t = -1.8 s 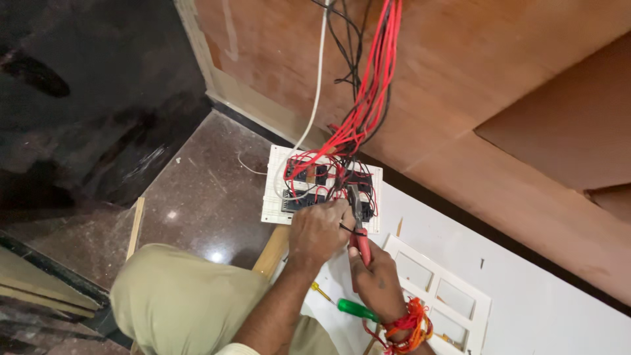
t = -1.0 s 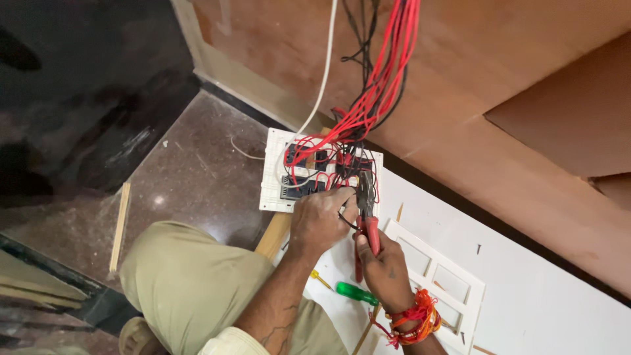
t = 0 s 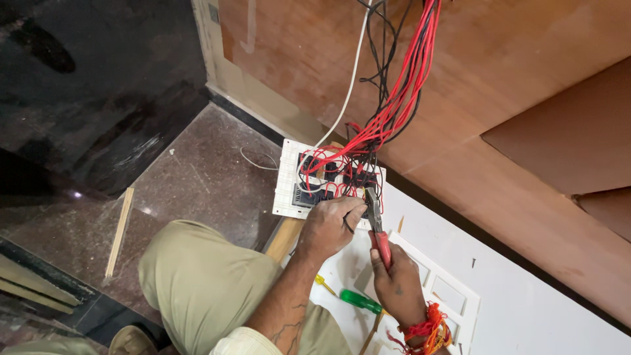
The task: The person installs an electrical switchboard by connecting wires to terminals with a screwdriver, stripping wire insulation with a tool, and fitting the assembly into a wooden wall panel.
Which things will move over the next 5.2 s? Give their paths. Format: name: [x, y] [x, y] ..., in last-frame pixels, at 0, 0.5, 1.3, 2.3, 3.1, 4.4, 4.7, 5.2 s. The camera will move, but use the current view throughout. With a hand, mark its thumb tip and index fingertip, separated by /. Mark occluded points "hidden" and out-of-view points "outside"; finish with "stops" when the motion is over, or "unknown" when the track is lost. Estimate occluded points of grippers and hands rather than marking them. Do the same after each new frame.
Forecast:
red-handled pliers: [379, 233] [381, 232] [385, 232] [385, 242] [391, 238] [388, 235] [387, 235] [392, 231]
black wire: [346, 221] [347, 221] [353, 219] [374, 208] [359, 214] [354, 208] [353, 207] [362, 222]
left hand: [363, 205]/[362, 204] [365, 207]/[364, 204] [381, 226]/[363, 217] [372, 212]/[366, 197] [363, 210]/[368, 201] [357, 208]/[362, 200] [358, 208]/[363, 200] [388, 248]/[364, 218]
right hand: [376, 252]/[379, 249] [378, 252]/[382, 241] [378, 249]/[383, 254] [378, 254]/[367, 260] [384, 252]/[378, 256] [382, 248]/[386, 260] [382, 248]/[385, 255] [375, 245]/[377, 252]

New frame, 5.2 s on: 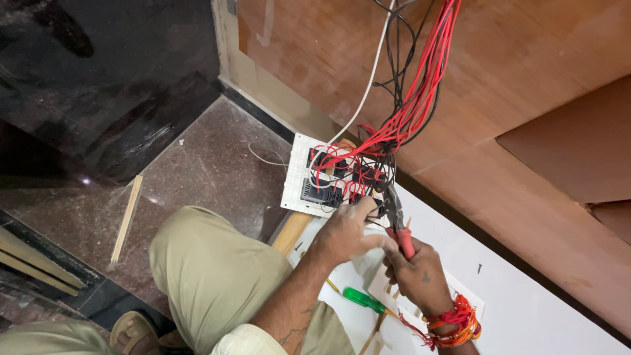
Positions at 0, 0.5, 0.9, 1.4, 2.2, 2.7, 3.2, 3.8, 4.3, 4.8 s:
red-handled pliers: [401, 231] [395, 239] [396, 246] [394, 242] [394, 244] [405, 242] [402, 243] [408, 239] [403, 241] [400, 241]
black wire: [373, 221] [368, 220] [372, 222] [367, 219] [371, 221] [384, 213] [382, 210] [378, 208] [375, 208] [372, 208]
left hand: [398, 247]/[374, 216] [392, 231]/[369, 225] [387, 232]/[367, 233] [395, 235]/[361, 228] [386, 222]/[362, 226] [378, 219]/[372, 207] [382, 210]/[376, 206] [382, 208]/[369, 204] [375, 208]/[373, 201] [373, 210]/[373, 207]
right hand: [384, 244]/[385, 252] [386, 252]/[379, 255] [387, 259]/[378, 263] [384, 257]/[374, 261] [392, 253]/[381, 256] [392, 253]/[380, 253] [391, 256]/[380, 259] [396, 252]/[386, 258] [393, 255]/[386, 261] [393, 257]/[395, 257]

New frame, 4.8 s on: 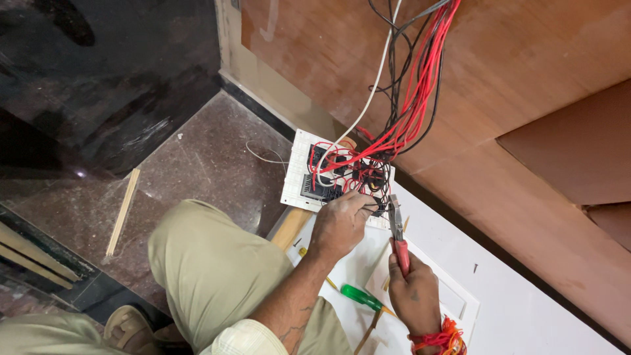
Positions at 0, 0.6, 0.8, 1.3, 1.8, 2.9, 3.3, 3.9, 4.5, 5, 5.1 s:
red-handled pliers: [399, 242] [397, 247] [399, 242] [396, 253] [378, 257] [333, 243] stops
black wire: [373, 208] [373, 223] [370, 222] [375, 229] [365, 196] [355, 197] [357, 203] [360, 203] [347, 200] [340, 198] [340, 198]
left hand: [374, 210]/[373, 206] [393, 242]/[375, 225] [390, 234]/[374, 223] [393, 225]/[374, 229] [371, 205]/[368, 196] [354, 187]/[357, 184] [345, 178]/[350, 171] [338, 174]/[338, 165] stops
right hand: [392, 257]/[394, 257] [387, 258]/[389, 267] [394, 257]/[397, 263] [394, 257]/[380, 265] [375, 269]/[375, 269] [383, 213]/[376, 212] [372, 218]/[369, 212] [360, 212]/[361, 206] [345, 205]/[348, 203] [339, 202]/[345, 203] [339, 202]/[345, 203]

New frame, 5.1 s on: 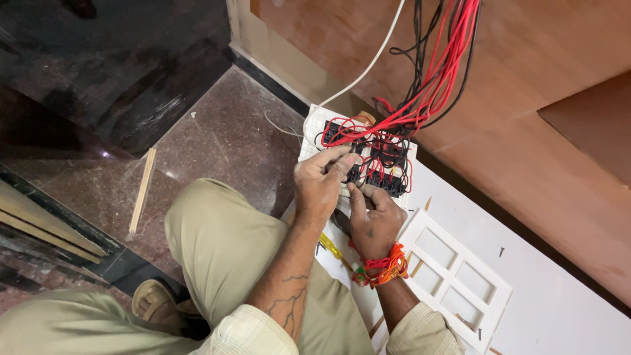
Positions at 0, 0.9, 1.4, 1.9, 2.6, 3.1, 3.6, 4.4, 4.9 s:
black wire: [354, 181] [355, 183] [357, 183] [359, 182] [358, 182] [357, 183] [359, 182] [376, 181] [382, 188]
left hand: [352, 157]/[350, 149] [354, 158]/[352, 153] [354, 159]/[351, 154] [355, 160]/[353, 155] [353, 158]/[353, 153] [353, 159]/[352, 154] [352, 158]/[350, 155] [367, 173]/[367, 171] [354, 161]/[354, 157]
right hand: [352, 186]/[359, 186] [355, 186]/[360, 187] [356, 188]/[360, 189] [357, 187]/[364, 187] [355, 187]/[362, 185] [355, 188]/[361, 188] [360, 188]/[366, 186] [380, 190]/[394, 175] [387, 193]/[391, 180]

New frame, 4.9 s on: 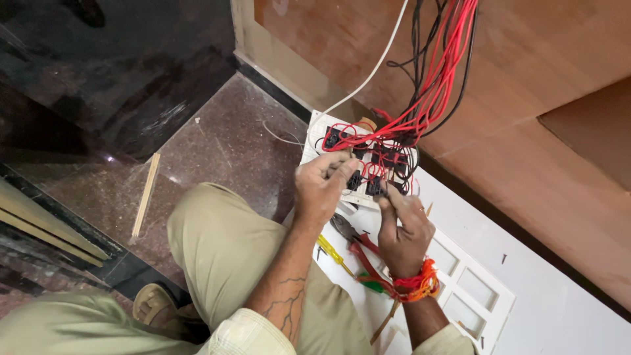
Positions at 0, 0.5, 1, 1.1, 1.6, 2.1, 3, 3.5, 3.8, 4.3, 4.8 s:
black wire: [384, 191] [372, 197] [363, 185] [362, 186] [361, 187] [363, 187] [371, 196] [385, 190] [408, 189] [386, 194] [373, 192]
left hand: [356, 164]/[356, 161] [351, 160]/[350, 155] [351, 162]/[349, 154] [352, 162]/[350, 155] [351, 162]/[350, 155] [353, 163]/[350, 156] [361, 173]/[360, 169] [359, 176]/[361, 171] [353, 167]/[358, 169] [338, 156]/[346, 161] [338, 155]/[346, 159]
right hand: [389, 197]/[392, 183] [370, 205]/[371, 201] [359, 190]/[362, 186] [358, 189]/[361, 187] [357, 190]/[361, 188] [360, 192]/[362, 191] [369, 207]/[370, 201] [378, 192]/[377, 185] [395, 187]/[394, 185] [371, 195]/[376, 193] [353, 195]/[361, 195]

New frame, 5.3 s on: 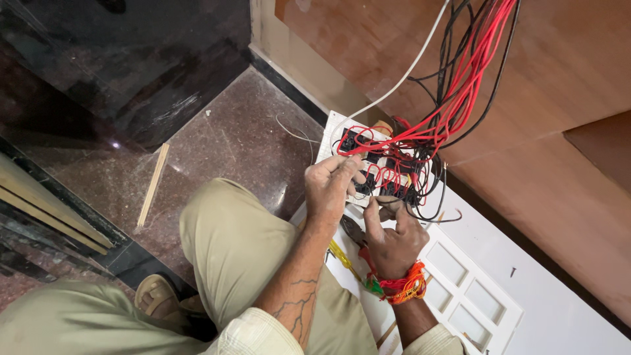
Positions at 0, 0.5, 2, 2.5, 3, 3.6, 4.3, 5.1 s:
black wire: [390, 201] [390, 200] [394, 200] [395, 200] [398, 209] [399, 201] [410, 212] [413, 211]
left hand: [356, 160]/[363, 164] [354, 159]/[363, 165] [353, 160]/[362, 165] [354, 160]/[363, 165] [381, 177]/[385, 176] [398, 207]/[402, 204] [407, 216]/[417, 209] [403, 224]/[405, 218]
right hand: [371, 201]/[377, 200] [374, 201]/[380, 199] [378, 199]/[383, 200] [380, 198]/[384, 199] [383, 209]/[389, 208] [373, 234]/[375, 228] [414, 217]/[407, 216] [412, 211]/[406, 218]

